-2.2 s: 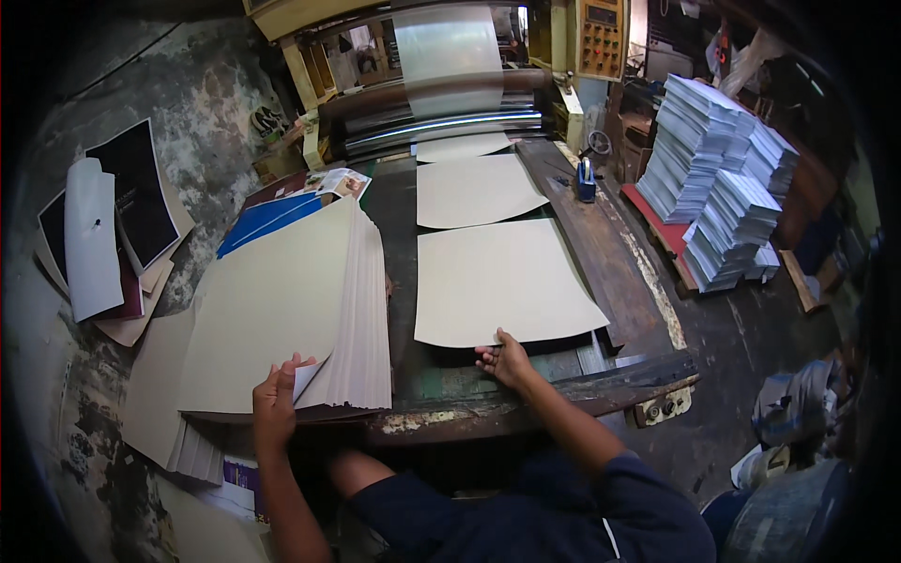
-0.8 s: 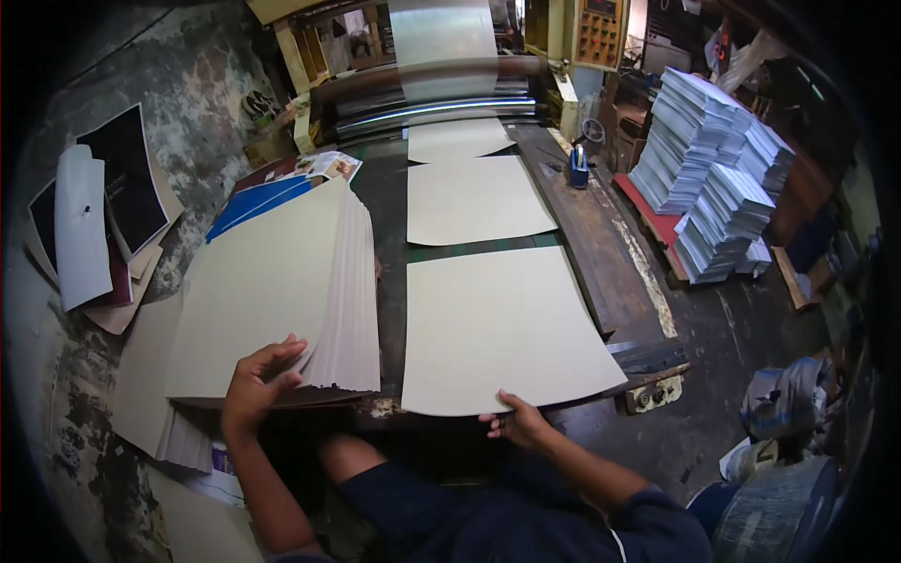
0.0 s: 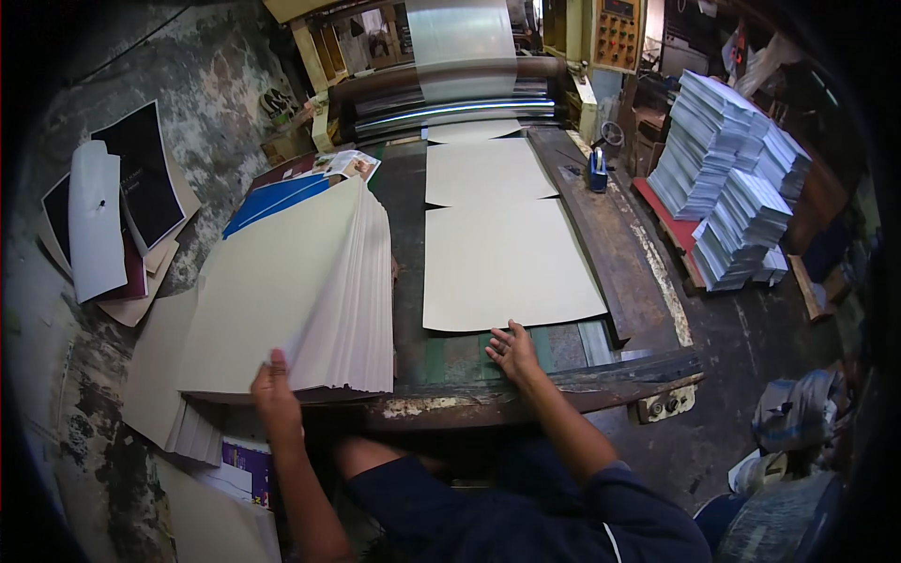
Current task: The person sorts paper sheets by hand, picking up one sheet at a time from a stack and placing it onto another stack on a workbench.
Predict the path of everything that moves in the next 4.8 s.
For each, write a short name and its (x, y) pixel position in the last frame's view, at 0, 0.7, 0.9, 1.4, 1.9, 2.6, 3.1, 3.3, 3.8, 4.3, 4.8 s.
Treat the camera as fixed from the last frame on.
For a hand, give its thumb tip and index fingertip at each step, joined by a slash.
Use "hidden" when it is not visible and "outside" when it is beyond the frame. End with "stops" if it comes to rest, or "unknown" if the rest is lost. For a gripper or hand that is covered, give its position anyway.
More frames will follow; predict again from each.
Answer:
cream paper sheet: (268, 296) (485, 311) (512, 344) (511, 300) (463, 145) stops
cream paper sheet: hidden (274, 291) (274, 291) (274, 291) (267, 302) (275, 302) (493, 309) (512, 340) (507, 285) (469, 188) (469, 188)
cream paper sheet: hidden hidden hidden hidden hidden hidden (279, 300) (279, 300) (266, 300) (380, 294) (517, 361)
left hand: (281, 351)/(294, 347) (375, 412)/(354, 365) (337, 387)/(316, 358) (324, 386)/(310, 366) (301, 367)/(306, 363) (286, 360)/(297, 352) (391, 428)/(375, 384) (336, 401)/(318, 359) (305, 362)/(306, 362) (372, 414)/(374, 409) (335, 399)/(321, 354)
right hand: (514, 318)/(500, 325) (519, 379)/(510, 387) (518, 419)/(505, 427) (523, 352)/(505, 363) (523, 340)/(520, 337) (513, 344)/(495, 337) (516, 369)/(507, 377) (508, 394)/(502, 401) (516, 324)/(503, 334) (526, 327)/(492, 324) (524, 423)/(513, 429)

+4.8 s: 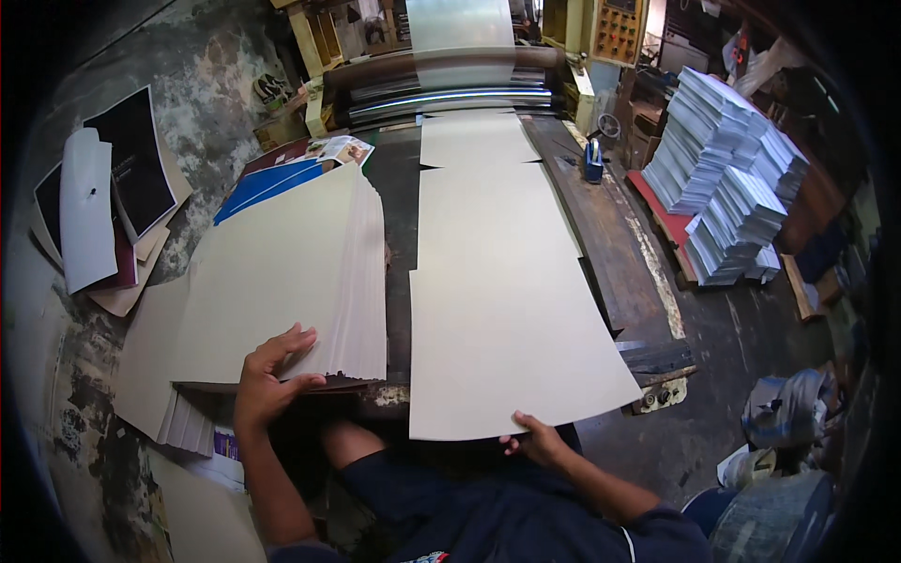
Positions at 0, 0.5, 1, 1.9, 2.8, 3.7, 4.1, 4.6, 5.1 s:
cream paper sheet: (510, 349) (504, 305) (457, 136) stops
cream paper sheet: (268, 274) (266, 276) (378, 274) (499, 345) (504, 293) (478, 197) stops
cream paper sheet: hidden hidden (218, 317) (276, 278) (272, 293) (400, 280) (487, 330) (505, 317) (447, 151)
cream paper sheet: hidden hidden hidden hidden hidden (226, 326) (226, 326) (268, 287) (361, 277)
left hand: (328, 387)/(314, 341) (283, 342)/(289, 348) (384, 414)/(378, 413) (289, 326)/(283, 326) (314, 381)/(307, 369) (380, 432)/(371, 416) (333, 391)/(316, 360) (306, 358)/(307, 368) (378, 430)/(376, 415)
right hand: (517, 412)/(505, 418) (520, 371)/(504, 380) (542, 355)/(508, 344) (532, 413)/(523, 422) (525, 349)/(508, 360) (528, 333)/(491, 320) (515, 398)/(502, 409) (515, 380)/(499, 391) (536, 349)/(507, 349)

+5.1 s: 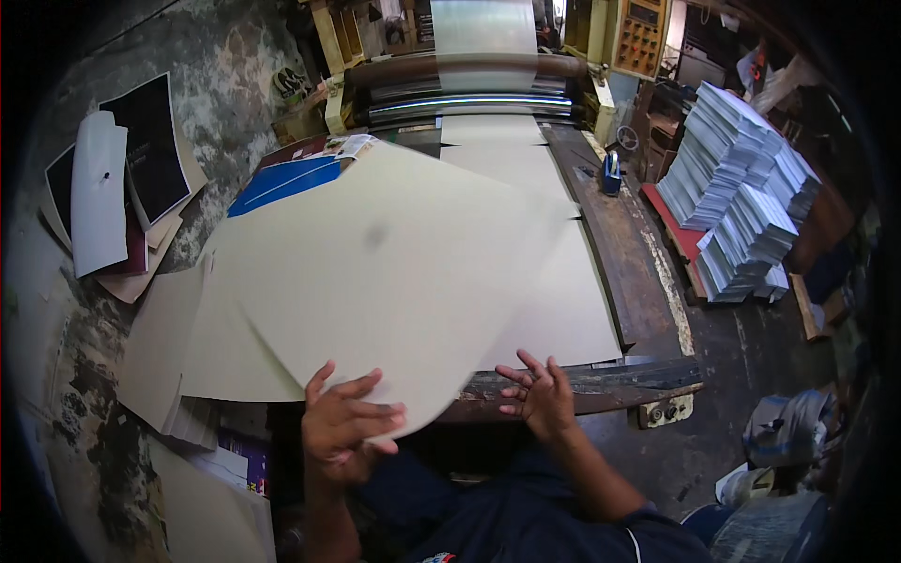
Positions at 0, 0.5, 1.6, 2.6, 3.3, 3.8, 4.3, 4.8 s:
cream paper sheet: (394, 281) (514, 344) (498, 225) stops
cream paper sheet: (228, 331) (228, 331) (282, 284) (526, 385) (521, 353) (512, 314) stops
bunch of cream paper sheets: hidden hidden hidden (306, 296) (287, 288) (264, 279) (276, 286) (260, 284)
left hand: (397, 437)/(395, 420) (369, 404)/(344, 363) (284, 372)/(300, 371) (368, 394)/(339, 357) (336, 364)/(323, 351) (296, 372)/(295, 356) (326, 369)/(322, 364) (343, 389)/(331, 362)
right hand: (552, 360)/(522, 358) (546, 408)/(534, 416) (549, 401)/(536, 400) (546, 468)/(530, 474) (553, 425)/(530, 436) (556, 376)/(544, 370) (300, 155)/(302, 167) (408, 208)/(414, 195)

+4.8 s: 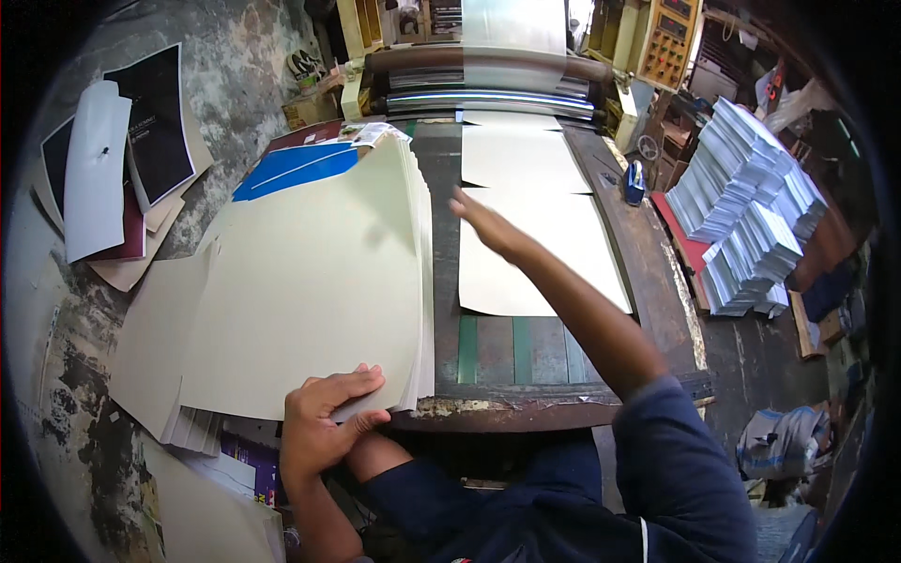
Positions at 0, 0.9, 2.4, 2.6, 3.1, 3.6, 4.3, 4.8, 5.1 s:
bunch of cream paper sheets: (303, 289) (282, 306) hidden hidden hidden hidden hidden hidden hidden
cream paper sheet: hidden (645, 301) (682, 157) stops
cream paper sheet: hidden hidden (588, 271) (619, 309) (578, 351) (570, 284) (612, 215) stops
cream paper sheet: hidden hidden hidden (343, 282) (343, 282) (341, 279) (650, 320) (618, 380) (621, 345)
cream paper sheet: hidden hidden hidden hidden hidden hidden (431, 309) (431, 309) (403, 300)
left hand: (395, 411)/(379, 379) (448, 448)/(436, 417) (449, 479)/(450, 437) (470, 475)/(439, 415) (395, 410)/(378, 378) (359, 379)/(356, 373) (494, 493)/(476, 446) (401, 412)/(383, 381) (373, 382)/(377, 378)
right hand: (457, 207)/(459, 192) (558, 358)/(541, 362) (562, 363)/(524, 343) (560, 402)/(547, 415) (540, 418)/(527, 423) (547, 336)/(533, 346) (570, 393)/(548, 387) (548, 440)/(536, 444) (559, 394)/(543, 402)

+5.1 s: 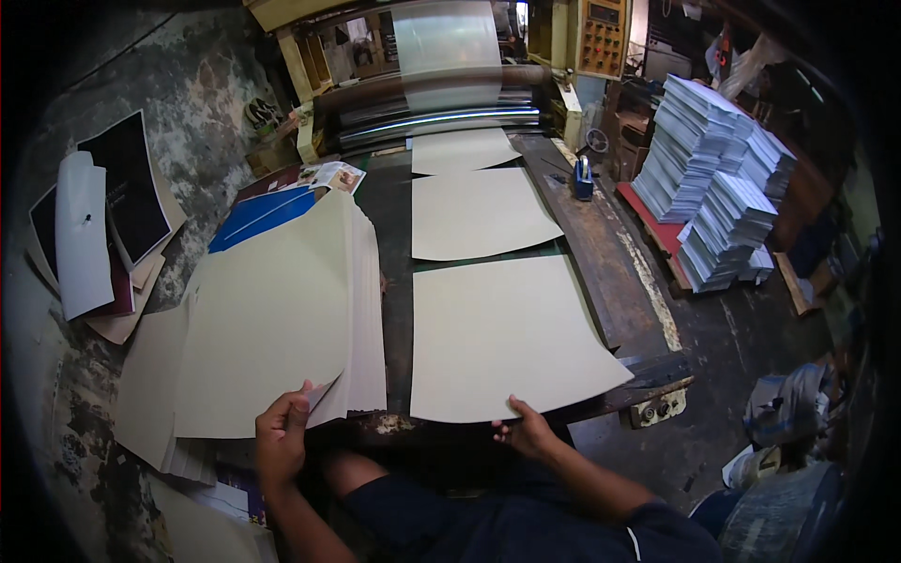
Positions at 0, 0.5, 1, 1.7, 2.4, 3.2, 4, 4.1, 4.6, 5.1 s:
cream paper sheet: (507, 338) (490, 221) (490, 221) (490, 221) (490, 221) (490, 221) hidden hidden hidden hidden
cream paper sheet: (265, 321) (254, 308) (478, 334) (510, 365) (497, 233) stops
cream paper sheet: hidden hidden (266, 325) (269, 318) (277, 315) (494, 384) (593, 339) (584, 329) (546, 162) (546, 162)
cream paper sheet: hidden hidden hidden hidden hidden (265, 327) (302, 292) (302, 292) (277, 285) (452, 312)
left hand: (307, 397)/(317, 395) (255, 410)/(261, 394) (387, 453)/(365, 420) (313, 401)/(317, 402) (308, 411)/(322, 406) (345, 429)/(321, 394) (301, 393)/(296, 367) (300, 394)/(283, 363) (240, 411)/(229, 385) (377, 466)/(373, 428)
right hand: (512, 395)/(500, 406) (508, 365)/(501, 369) (518, 416)/(505, 421) (515, 435)/(501, 442) (512, 378)/(503, 382) (520, 448)/(514, 456) (506, 412)/(488, 422) (503, 399)/(486, 408) (496, 366)/(491, 364) (500, 389)/(477, 389)

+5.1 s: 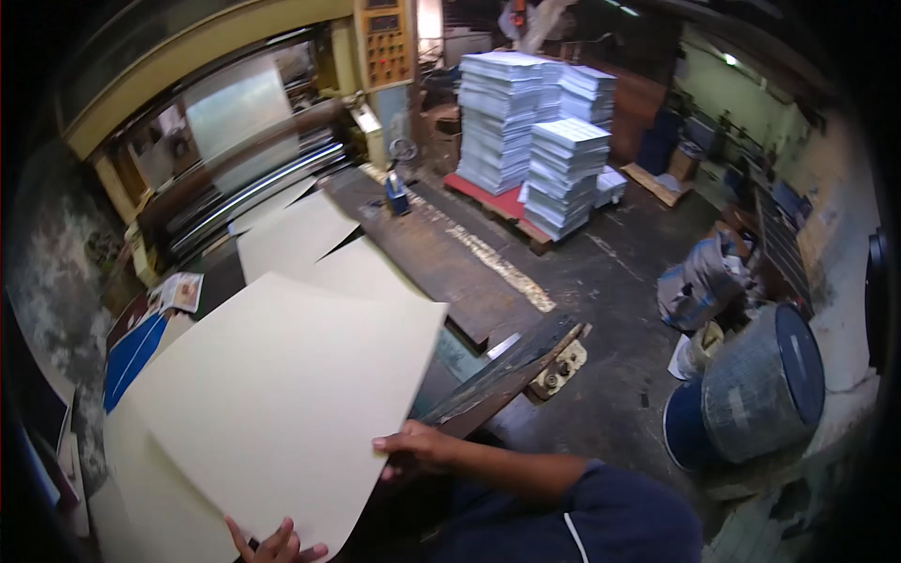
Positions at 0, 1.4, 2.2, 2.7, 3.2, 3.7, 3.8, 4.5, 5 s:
cream paper sheet: (282, 408) (326, 293) stops
cream paper sheet: (148, 486) (166, 441) (403, 425) (385, 408) (396, 360) stops
cream paper sheet: hidden hidden (169, 452) (169, 452) (180, 439) (170, 443) (204, 434) (409, 419) (384, 409)
left hand: (309, 560)/(285, 530) (213, 540)/(216, 527) (224, 487)/(192, 459) (267, 536)/(230, 483) (217, 516)/(227, 500) (200, 545)/(211, 525) (244, 554)/(265, 540) outside outside
right hand: (382, 443)/(366, 448) (402, 421)/(396, 419) (443, 480)/(436, 490) (441, 466)/(432, 479) (427, 458)/(426, 437) (421, 478)/(402, 456) (416, 471)/(393, 446) (461, 481)/(457, 489) (440, 460)/(436, 472)

